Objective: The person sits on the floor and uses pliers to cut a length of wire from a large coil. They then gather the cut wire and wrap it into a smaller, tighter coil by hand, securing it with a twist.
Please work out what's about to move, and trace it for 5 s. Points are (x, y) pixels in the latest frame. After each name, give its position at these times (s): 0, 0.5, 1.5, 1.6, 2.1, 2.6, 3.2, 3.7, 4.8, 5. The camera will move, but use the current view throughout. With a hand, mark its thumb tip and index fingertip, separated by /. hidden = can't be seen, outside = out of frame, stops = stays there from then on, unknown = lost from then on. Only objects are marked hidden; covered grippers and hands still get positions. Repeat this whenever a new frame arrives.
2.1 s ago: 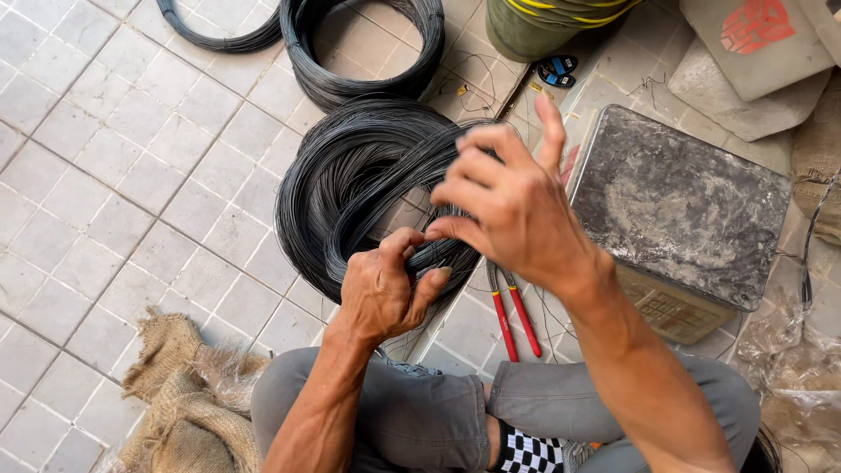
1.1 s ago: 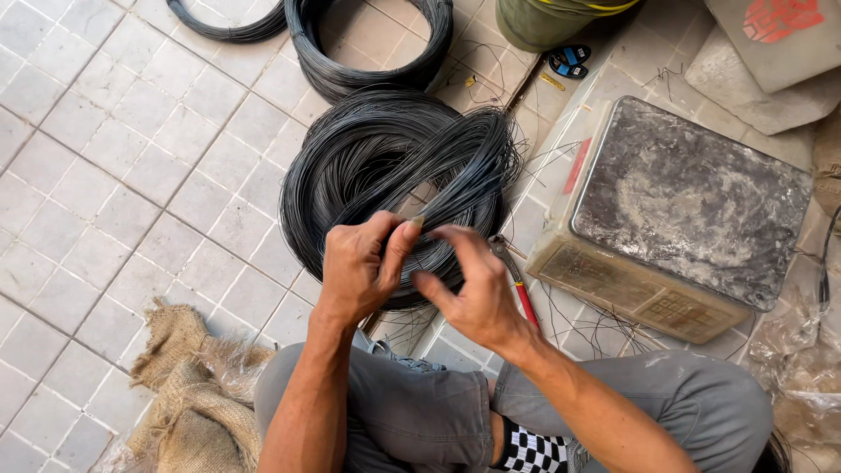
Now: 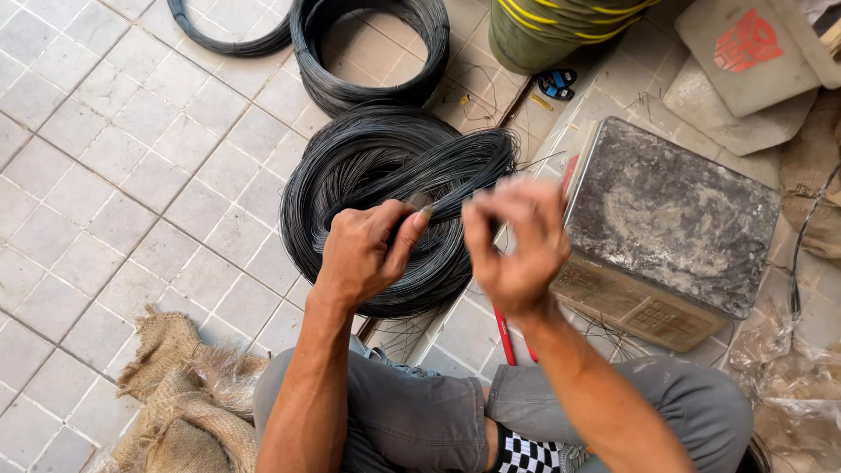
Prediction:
small black wire coil: (423, 187) (422, 190) (416, 203) (417, 203) (408, 207) (402, 210) (400, 166) (391, 163) (377, 108) (395, 121)
left hand: (424, 226)/(418, 228) (400, 214)/(414, 201) (399, 247)/(390, 163) (406, 258)/(394, 167) (406, 259)/(390, 161) (343, 227)/(347, 159) (203, 193)/(261, 188) (175, 189)/(265, 174) (214, 184)/(278, 214) (266, 179)/(298, 210)
right hand: (468, 211)/(476, 207) (432, 255)/(433, 257) (406, 252)/(421, 236) (411, 254)/(428, 247) (401, 258)/(403, 221) (435, 260)/(431, 184) (501, 166)/(515, 156) (491, 173)/(503, 159) (588, 157)/(457, 139) (627, 170)/(484, 136)

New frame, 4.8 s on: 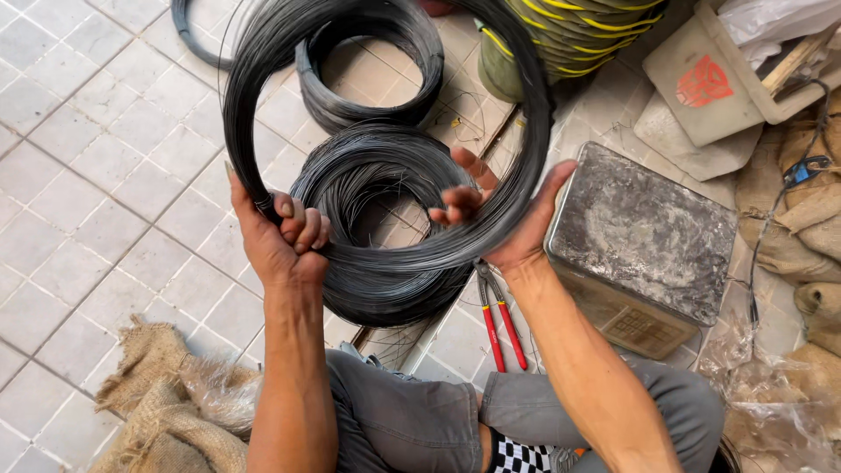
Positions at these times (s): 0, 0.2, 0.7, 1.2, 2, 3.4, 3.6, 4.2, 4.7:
small black wire coil: (388, 125) (403, 138) (453, 161) (484, 177) (445, 177) (443, 169) (447, 182) (450, 207) (457, 202)
left hand: (228, 190)/(287, 220) (273, 189)/(303, 218) (313, 201)/(355, 216) (489, 328)/(486, 285) (447, 244)/(421, 273) (434, 231)/(415, 264) (439, 244)/(407, 267) (450, 251)/(400, 277) (447, 242)/(412, 273)
right hand: (575, 175)/(458, 156) (610, 187)/(484, 154) (549, 205)/(524, 233) (515, 169)/(516, 226) (533, 164)/(522, 154) (527, 190)/(525, 198) (571, 178)/(570, 173) (561, 124)/(559, 121) (436, 194)/(450, 146)

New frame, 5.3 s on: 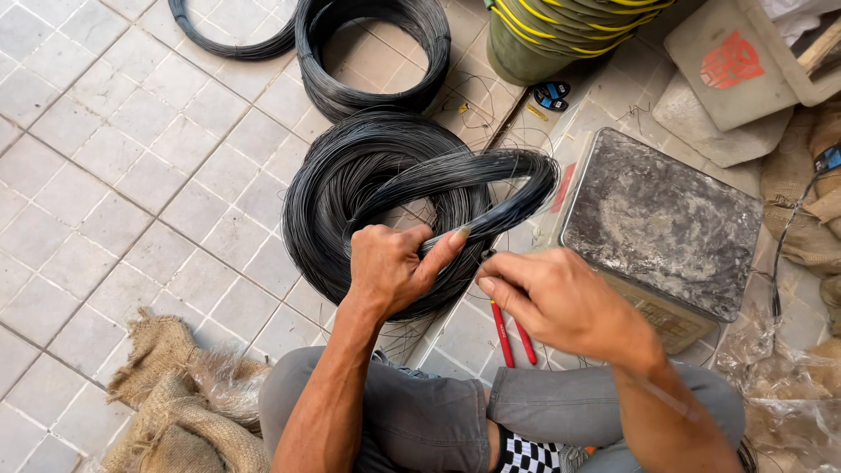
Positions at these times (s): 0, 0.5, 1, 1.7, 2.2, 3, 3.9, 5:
left hand: (462, 240)/(416, 267) (445, 234)/(419, 264) (463, 254)/(429, 270) (452, 249)/(424, 270) (446, 236)/(424, 269) (449, 240)/(430, 269) stops
right hand: (486, 289)/(490, 298) (513, 256)/(482, 252) (463, 231)/(455, 223) (464, 235)/(484, 257) (452, 287)/(468, 261) (461, 238)/(466, 240) (464, 288)/(457, 261) (473, 311)/(477, 275)

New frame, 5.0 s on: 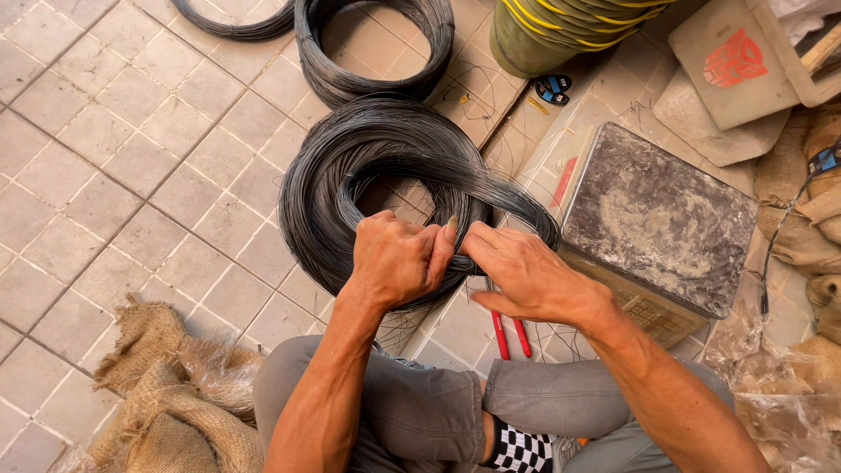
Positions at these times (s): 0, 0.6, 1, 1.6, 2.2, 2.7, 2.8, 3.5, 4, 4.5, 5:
small black wire coil: (447, 210) (446, 211) (443, 214) (442, 216) (443, 210) (444, 209) (434, 209) (479, 189) (447, 212) (460, 212) (471, 205)
left hand: (452, 235)/(429, 266) (451, 238)/(429, 268) (458, 243)/(432, 269) (464, 255)/(433, 271) (451, 242)/(424, 264) (448, 229)/(418, 264) (416, 215)/(395, 261) (345, 186)/(383, 244) (436, 234)/(406, 242) (416, 218)/(404, 241) (355, 223)/(408, 250)
right hand: (472, 305)/(477, 269) (453, 276)/(465, 279) (450, 280)/(458, 297) (457, 269)/(457, 296) (452, 281)/(465, 252) (452, 298)/(465, 240) (476, 271)/(492, 224) (545, 159)/(568, 174) (472, 203)/(486, 185) (479, 237)/(484, 220) (418, 269)/(410, 258)

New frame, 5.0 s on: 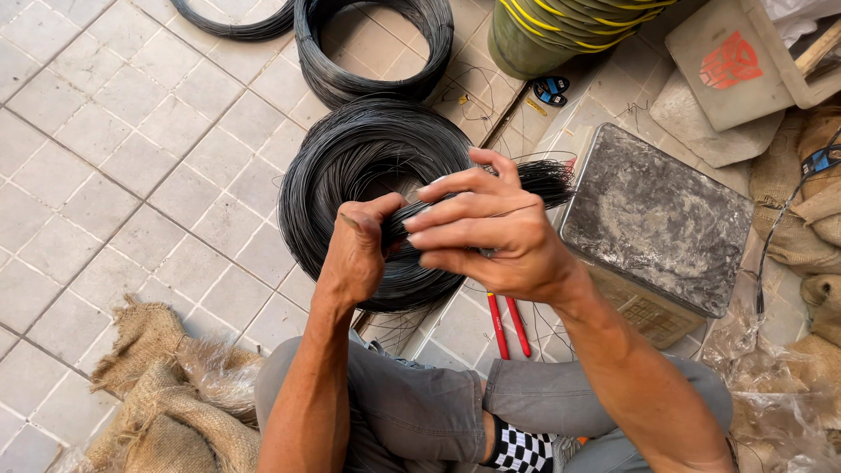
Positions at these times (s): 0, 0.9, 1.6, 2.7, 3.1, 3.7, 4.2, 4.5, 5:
small black wire coil: (473, 204) (483, 205) (479, 222) (478, 220) (480, 221) (485, 228) (488, 234) stops
left hand: (359, 221)/(410, 248) (450, 241)/(424, 238) (453, 247)/(422, 183) (448, 250)/(440, 188) (424, 238)/(436, 189) (469, 246)/(460, 203) (466, 239)/(461, 221) (466, 240)/(460, 232) (467, 239)/(459, 232)
right hand: (421, 266)/(413, 256) (521, 183)/(524, 178) (445, 179)/(456, 115) (450, 246)/(417, 196) (425, 258)/(437, 224) (458, 208)/(472, 212) (509, 261)/(457, 204) (474, 255)/(462, 226) (471, 196)/(550, 124)

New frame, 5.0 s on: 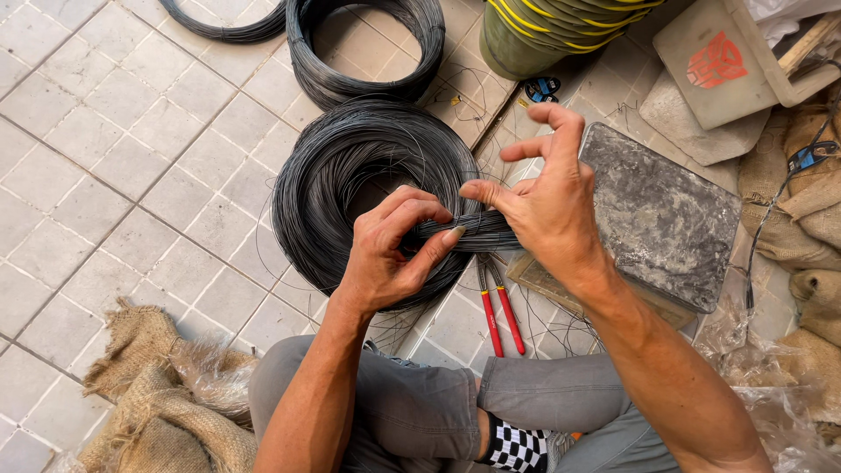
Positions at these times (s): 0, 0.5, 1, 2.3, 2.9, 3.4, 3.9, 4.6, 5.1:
small black wire coil: (484, 233) (482, 233) (485, 233) (482, 234) (485, 238) (480, 231) (476, 236) (471, 233) (461, 185)
left hand: (459, 235)/(452, 229) (462, 239)/(453, 231) (465, 241)/(455, 233) (465, 241)/(454, 234) (464, 237)/(454, 233) (458, 238)/(448, 231) (465, 247)/(453, 240) (453, 236)/(446, 231) (299, 164)/(329, 207)
right hand: (463, 193)/(541, 121) (481, 299)/(483, 233) (476, 263)/(471, 232) (474, 257)/(486, 232) (488, 207)/(507, 147) (461, 239)/(475, 223) (467, 261)/(494, 255) (468, 251)/(466, 217) (541, 200)/(563, 174)

